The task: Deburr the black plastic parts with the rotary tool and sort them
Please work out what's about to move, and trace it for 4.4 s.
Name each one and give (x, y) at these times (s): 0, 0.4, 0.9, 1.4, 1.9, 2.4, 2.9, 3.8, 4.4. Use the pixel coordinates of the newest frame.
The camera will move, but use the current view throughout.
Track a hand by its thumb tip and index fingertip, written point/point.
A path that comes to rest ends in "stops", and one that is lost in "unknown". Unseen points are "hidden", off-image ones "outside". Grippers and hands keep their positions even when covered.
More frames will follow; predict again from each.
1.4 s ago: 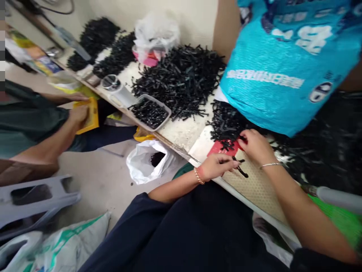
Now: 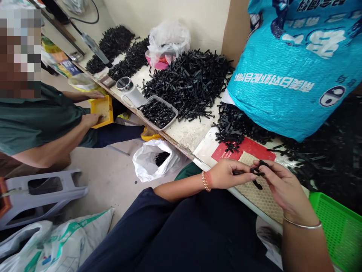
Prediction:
black plastic linkage assembly: (257, 174) (257, 175) (250, 177) (252, 175) (254, 175) (249, 172) (252, 173) (251, 169) (250, 169)
left hand: (264, 183)/(258, 182) (266, 189)/(253, 185) (256, 179)/(248, 183) (259, 181)/(248, 183) (261, 181)/(251, 182) (255, 179)/(246, 179) (258, 178)/(250, 176) (262, 178)/(246, 177) (258, 175)/(244, 175)
right hand: (260, 165)/(257, 164) (259, 165)/(260, 158) (255, 165)/(259, 154) (253, 167)/(253, 156) (256, 166)/(257, 157) (254, 165)/(253, 155) (256, 164)/(253, 155) (254, 166)/(253, 157) (252, 164)/(251, 156)

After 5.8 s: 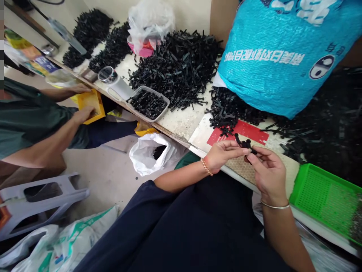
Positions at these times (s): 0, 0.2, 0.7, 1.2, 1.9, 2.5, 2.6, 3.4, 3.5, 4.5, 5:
black plastic linkage assembly: (245, 146) (248, 147) (280, 164) (286, 171) stops
left hand: (252, 151)/(240, 151) (260, 154)/(244, 153) (293, 170)/(275, 162) (296, 182)/(283, 172) (297, 182)/(284, 173) (294, 181)/(283, 172) (294, 181)/(283, 172) (297, 181)/(281, 170) (301, 184)/(282, 170) (301, 185)/(281, 170) (303, 186)/(282, 170)
right hand: (246, 154)/(252, 148) (247, 162)/(256, 151) outside outside outside outside outside outside outside/(360, 149) outside/(353, 156) outside/(350, 157)

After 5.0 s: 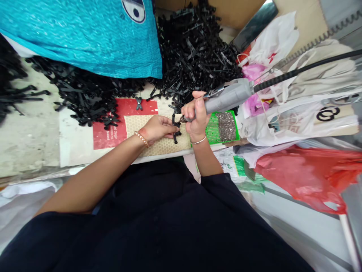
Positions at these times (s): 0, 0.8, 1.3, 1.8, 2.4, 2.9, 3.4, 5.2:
grey corded rotary tool: (222, 100) (211, 94) (252, 121) (246, 122) (244, 123) (229, 107) (223, 106) (209, 102)
right hand: (200, 95)/(191, 96) (187, 98)/(180, 98) (235, 115)/(230, 113) (229, 117)/(224, 116) (229, 119)/(224, 118) (211, 106)/(195, 104) (202, 103)/(191, 104) (182, 116)/(175, 111)

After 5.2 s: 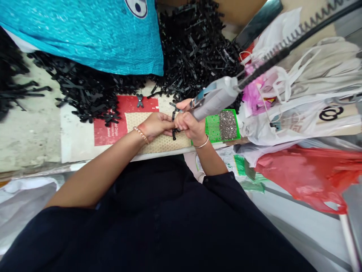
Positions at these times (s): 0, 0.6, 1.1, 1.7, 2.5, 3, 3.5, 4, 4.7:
grey corded rotary tool: (210, 99) (250, 121) (248, 121) (245, 121) (223, 95) (221, 96) (221, 97) (219, 99) (207, 96)
right hand: (183, 113)/(177, 108) (230, 117)/(225, 116) (230, 117)/(224, 116) (227, 119)/(223, 119) (200, 92)/(187, 90) (200, 91)/(190, 93) (200, 91)/(190, 94) (197, 94)/(188, 97) (185, 100)/(185, 103)

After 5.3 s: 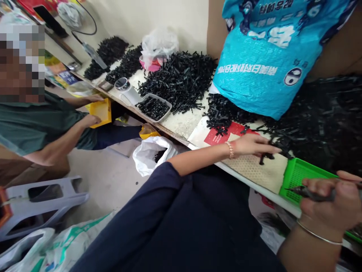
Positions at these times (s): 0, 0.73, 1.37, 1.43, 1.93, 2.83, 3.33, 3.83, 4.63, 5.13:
grey corded rotary tool: (338, 157) (309, 165) (316, 166) (325, 165) outside stops
black plastic link arm: hidden hidden hidden hidden hidden hidden (205, 105) (237, 142) (240, 142) (241, 140)
black plastic link arm: hidden hidden hidden hidden hidden hidden (272, 130) (246, 137) (263, 144) (251, 146)
left hand: (283, 154)/(271, 152) (147, 110)/(142, 107) (148, 111)/(140, 104) (156, 113)/(150, 105) (194, 115)/(198, 105) (197, 108)/(202, 108) (210, 108)/(211, 104) (241, 140)/(241, 137) (246, 146)/(240, 141) (242, 142)/(240, 139)

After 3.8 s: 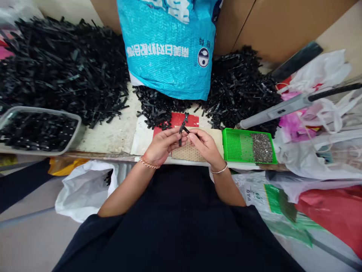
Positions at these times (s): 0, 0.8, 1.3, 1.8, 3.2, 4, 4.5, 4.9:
black plastic link arm: (181, 137) (183, 135) (184, 132) (186, 132) (180, 135) (171, 146) (161, 154) (177, 150)
black plastic link arm: (186, 130) (202, 129) (193, 136) (192, 134) (188, 145) (171, 158) (162, 167) (176, 161)
black X-shaped plastic connector: (186, 118) (186, 118) (186, 118) (186, 118) (187, 114) (176, 132) (169, 136) (181, 136)
left hand: (183, 134)/(183, 129) (189, 139)/(183, 134) (185, 135)/(183, 131) (189, 137)/(184, 133) (186, 137)/(182, 140) (169, 156)/(177, 149) (148, 162)/(169, 153) (159, 155)/(168, 152)
right hand: (189, 134)/(186, 133) (193, 130)/(191, 131) (191, 137)/(188, 128) (190, 139)/(189, 135) (186, 116)/(185, 112) (171, 137)/(176, 128) (164, 141)/(174, 130) (166, 139)/(175, 128)

